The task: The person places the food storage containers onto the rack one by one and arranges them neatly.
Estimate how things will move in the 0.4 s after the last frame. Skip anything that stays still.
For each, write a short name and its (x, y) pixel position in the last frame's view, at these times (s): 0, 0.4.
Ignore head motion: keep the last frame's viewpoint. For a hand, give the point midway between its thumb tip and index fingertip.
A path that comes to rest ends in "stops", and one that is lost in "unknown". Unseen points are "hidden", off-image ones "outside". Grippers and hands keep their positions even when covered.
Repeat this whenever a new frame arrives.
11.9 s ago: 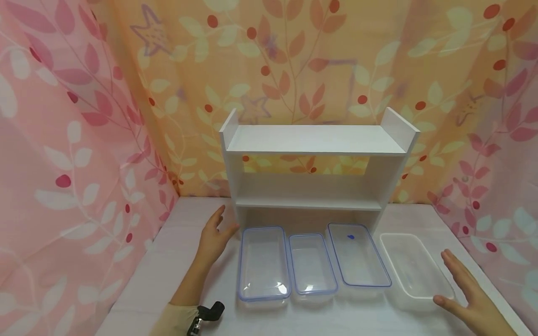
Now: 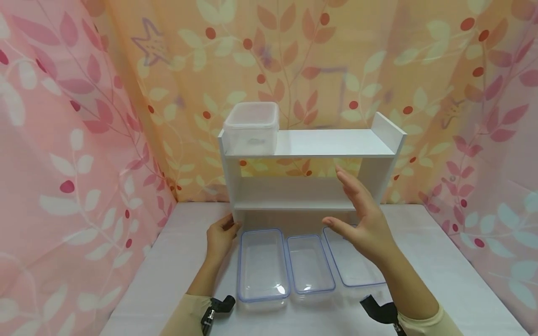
right hand: (331, 200) (349, 218)

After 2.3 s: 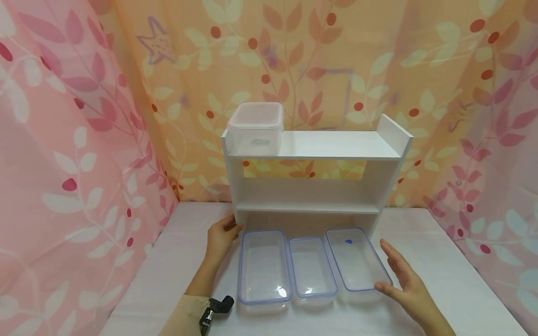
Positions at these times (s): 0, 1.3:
right hand: (381, 268) (372, 281)

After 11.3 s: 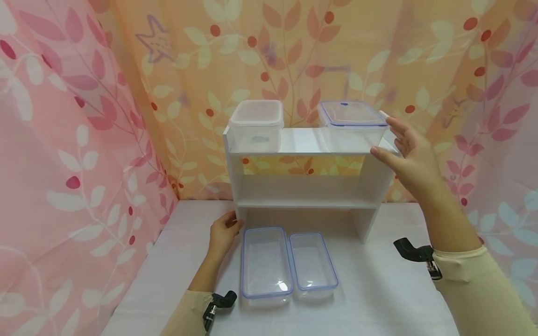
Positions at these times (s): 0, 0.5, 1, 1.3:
right hand: (382, 134) (384, 148) (375, 175) (367, 193)

